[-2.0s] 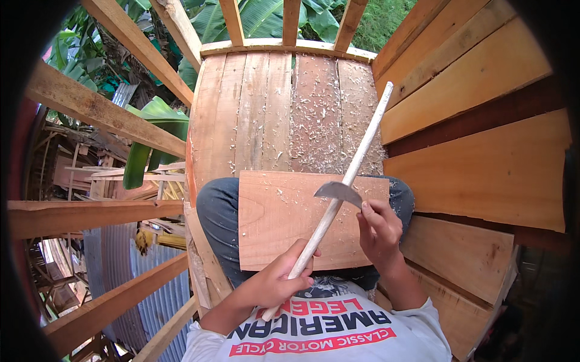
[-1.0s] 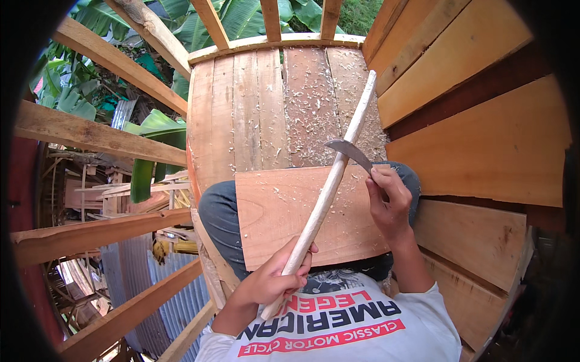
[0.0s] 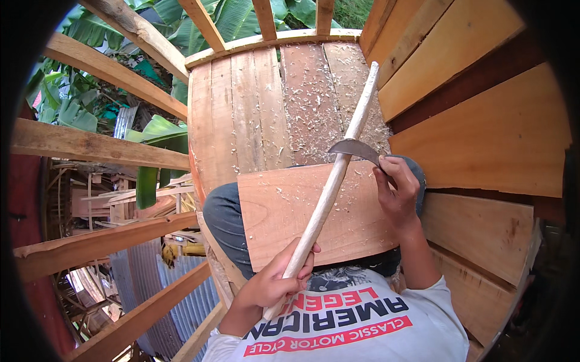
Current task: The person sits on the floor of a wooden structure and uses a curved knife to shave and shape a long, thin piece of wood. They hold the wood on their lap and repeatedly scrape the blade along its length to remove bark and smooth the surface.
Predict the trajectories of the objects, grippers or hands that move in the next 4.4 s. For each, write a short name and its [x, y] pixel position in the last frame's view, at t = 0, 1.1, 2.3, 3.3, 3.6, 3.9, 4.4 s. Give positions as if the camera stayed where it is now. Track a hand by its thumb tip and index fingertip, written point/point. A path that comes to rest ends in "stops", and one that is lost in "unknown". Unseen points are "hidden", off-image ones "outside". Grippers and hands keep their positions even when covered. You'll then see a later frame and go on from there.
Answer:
curved knife with wooden handle: [368, 153] [356, 182] [343, 213] [369, 157] [363, 157] [343, 201] [350, 192]
left hand: [303, 285]/[320, 247] [297, 291]/[319, 254] [291, 289]/[318, 255] [302, 279]/[323, 242] [295, 285]/[317, 245] stops
right hand: [369, 179]/[372, 175] [355, 218]/[358, 201] [353, 218]/[364, 214] [362, 189]/[369, 183] [359, 187]/[367, 181] [352, 207]/[361, 200] [357, 201]/[365, 194]

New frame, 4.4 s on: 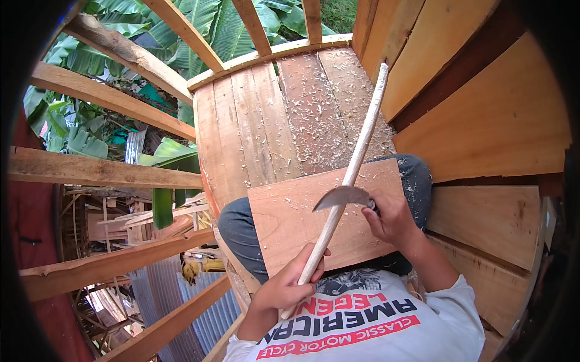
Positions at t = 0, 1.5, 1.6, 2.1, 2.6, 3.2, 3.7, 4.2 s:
long pale wooden stick with bark edge: [345, 190] [234, 187] [241, 199] [303, 209] [341, 211] [324, 222] [330, 222] [334, 223]
curved knife with wooden handle: [357, 195] [385, 186] [392, 186] [420, 160] [431, 158] [339, 256] [344, 254] [343, 261]
left hand: [311, 292]/[331, 252] [347, 202]/[300, 166] [355, 201]/[305, 170] [365, 265]/[362, 231] [291, 269]/[274, 257] [315, 291]/[311, 284] [318, 289]/[315, 287] [318, 290]/[315, 281]
right hand: [365, 203]/[372, 196] [388, 226]/[372, 211] [388, 224]/[372, 205] [408, 186]/[403, 178] [435, 168]/[415, 178] [349, 263]/[362, 256] [350, 252]/[369, 247] [345, 269]/[365, 258]

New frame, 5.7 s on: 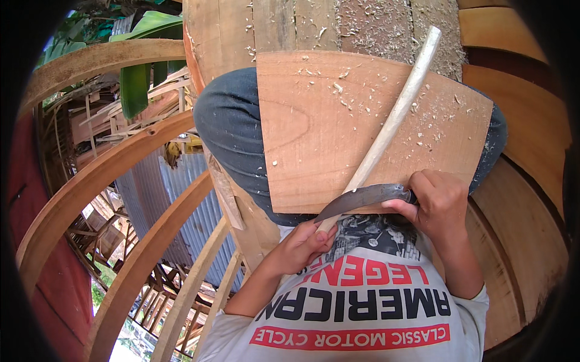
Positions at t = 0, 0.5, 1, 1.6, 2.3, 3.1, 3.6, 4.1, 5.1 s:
long pale wooden stick with bark edge: [384, 138] [392, 146] [389, 145] [403, 150] [394, 154] stops
curved knife with wooden handle: [384, 193] [524, 117] [501, 103] [388, 205] [466, 133] [399, 201] [402, 196] [452, 142] [398, 172]
left hand: [323, 229]/[328, 241] [324, 235]/[328, 245] [323, 236]/[327, 246] [336, 238]/[334, 238] [339, 243]/[327, 229] [342, 242]/[329, 225] [343, 244]/[329, 228] [342, 247]/[330, 227] [337, 244]/[327, 230]
right hand: [384, 204]/[417, 193] [501, 130]/[509, 158] [485, 125]/[494, 148] [412, 190]/[439, 193] [453, 183]/[463, 171] [397, 223]/[416, 208] [400, 220]/[422, 212] [420, 192]/[440, 196] [435, 180]/[445, 165]

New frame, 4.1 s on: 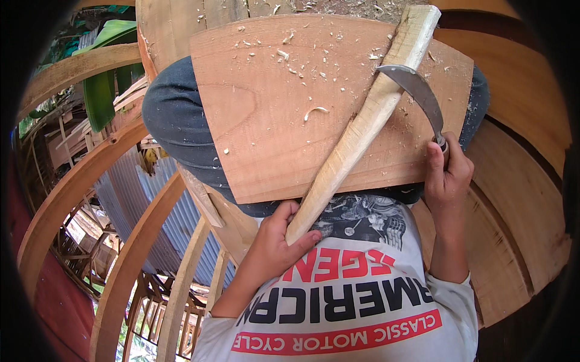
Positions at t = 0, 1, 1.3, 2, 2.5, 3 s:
long pale wooden stick with bark edge: [367, 125] [365, 124] [352, 116] [371, 124] [372, 132] [362, 128]
curved knife with wooden handle: [430, 104] [371, 143] [368, 173] [381, 165] [414, 136] [367, 184]
left hand: [321, 233]/[305, 213] [314, 230]/[303, 216] [311, 228]/[290, 209] stops
right hand: [400, 163]/[423, 165] [415, 147]/[424, 130] [391, 184]/[407, 159] [384, 188]/[409, 180] [409, 169]/[423, 168] [375, 206]/[390, 194]

